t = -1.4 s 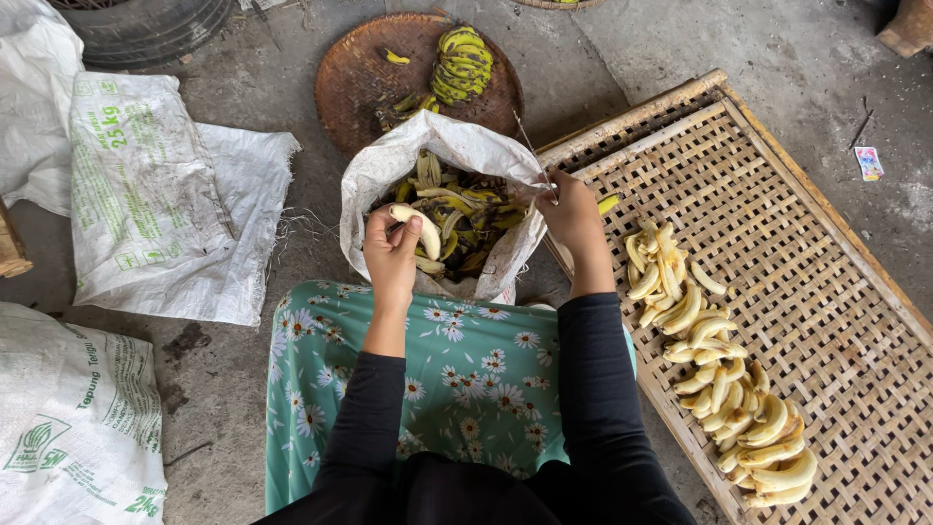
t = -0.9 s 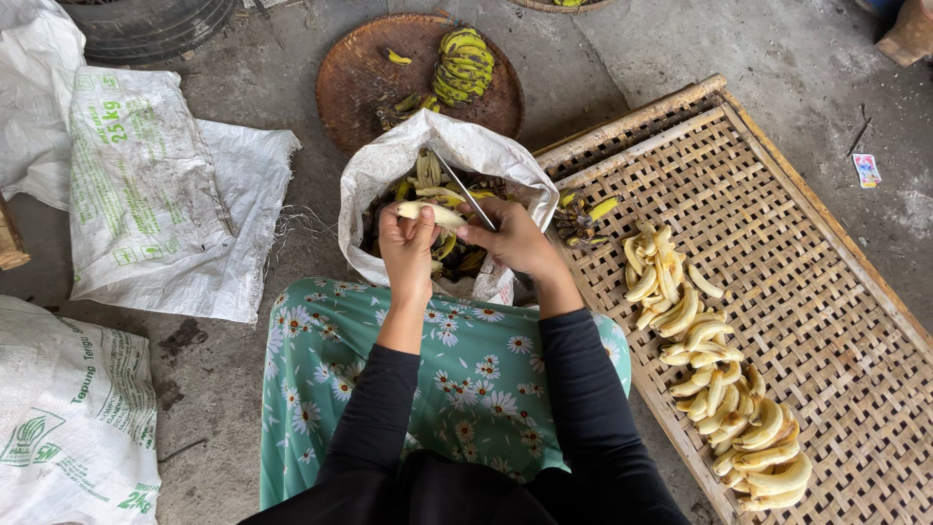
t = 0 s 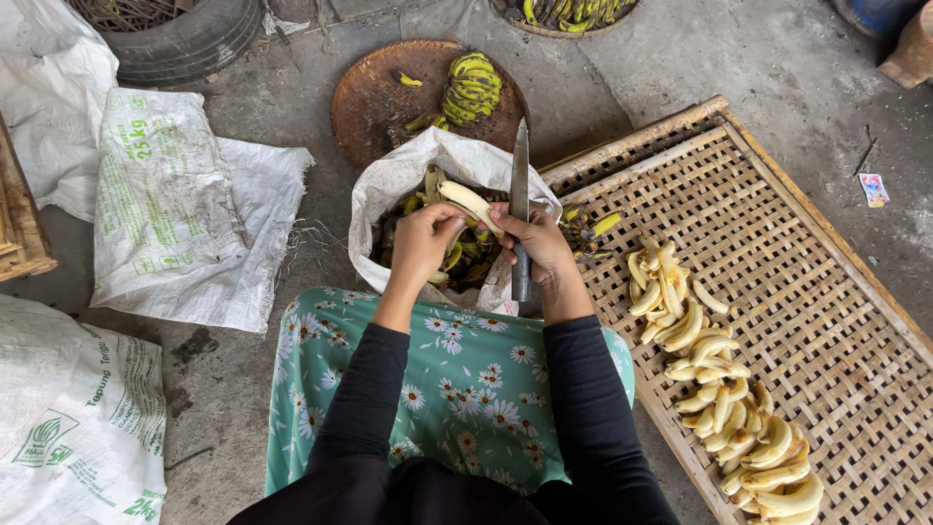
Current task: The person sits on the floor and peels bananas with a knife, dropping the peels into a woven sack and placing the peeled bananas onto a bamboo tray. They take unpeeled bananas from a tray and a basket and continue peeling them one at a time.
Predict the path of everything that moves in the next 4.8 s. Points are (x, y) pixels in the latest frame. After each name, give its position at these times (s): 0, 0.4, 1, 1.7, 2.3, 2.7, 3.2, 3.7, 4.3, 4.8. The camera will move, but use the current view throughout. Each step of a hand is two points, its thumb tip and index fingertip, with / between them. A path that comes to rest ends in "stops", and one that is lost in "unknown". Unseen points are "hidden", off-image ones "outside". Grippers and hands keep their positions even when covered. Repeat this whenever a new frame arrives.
knife with dark handle: (520, 209) (523, 209) (520, 199) (452, 216) (436, 236) (431, 225) (436, 202) (636, 196) (832, 368) (805, 338)
peeled pale banana: (472, 203) (476, 202) (457, 216) (417, 203) (398, 186) (420, 200) (440, 222) (556, 235) (736, 329) (733, 331)
left hand: (462, 220)/(461, 211) (395, 224)/(410, 212) (458, 206)/(467, 190) (374, 175)/(395, 155) (346, 151)/(370, 141) (380, 162)/(402, 159) (405, 182)/(432, 163) (551, 189)/(553, 186) (736, 351)/(722, 310) (598, 233)/(586, 211)
right hand: (494, 210)/(489, 208) (497, 211)/(491, 206) (485, 211)/(485, 195) (462, 233)/(453, 202) (444, 250)/(429, 213) (448, 239)/(438, 200) (451, 230)/(443, 190) (620, 222)/(669, 185) (823, 362)/(862, 374) (790, 335)/(828, 341)

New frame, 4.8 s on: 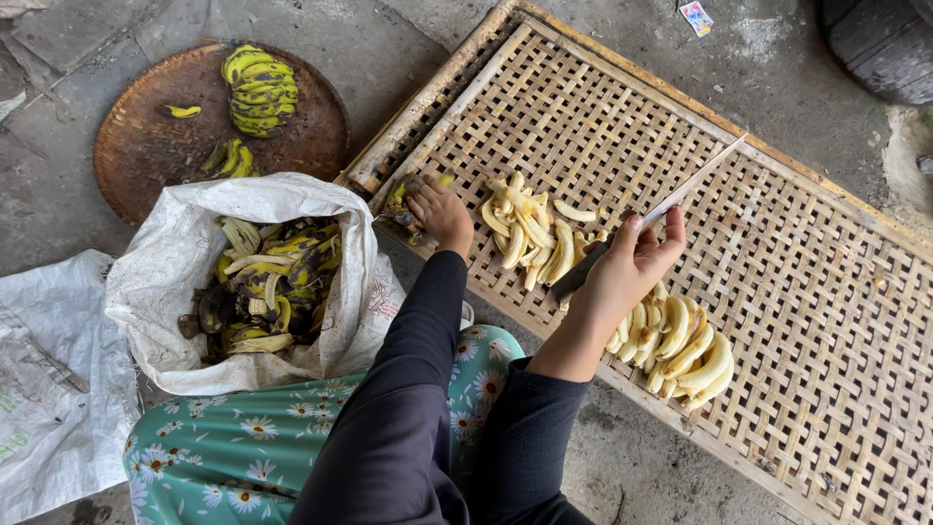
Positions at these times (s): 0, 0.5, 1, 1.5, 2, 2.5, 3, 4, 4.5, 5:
knife with dark handle: (650, 219) (610, 191) (308, 231) (244, 261) (280, 259) (270, 274) (251, 269) (282, 227) (298, 226) (321, 187)
small yellow-green banana: (434, 188) (435, 166) (97, 290) (49, 361) (10, 379) (123, 328) (161, 320) (158, 314) (183, 294) (177, 308)
left hand: (447, 188)/(423, 172) (453, 142)/(438, 131) (275, 236)/(270, 204) (239, 300)/(230, 271) (146, 324)/(114, 289) (192, 290)/(190, 261) (204, 286)/(214, 260) (248, 261)/(256, 259) (183, 291)/(209, 275) (256, 279)/(257, 258)
right hand: (636, 223)/(670, 211) (600, 189)/(608, 164) (315, 244)/(313, 187) (248, 268)/(249, 264) (269, 231)/(277, 259) (239, 301)/(233, 276) (255, 279)/(257, 263) (262, 246)/(264, 252) (261, 238)/(260, 207) (302, 192)/(302, 191)

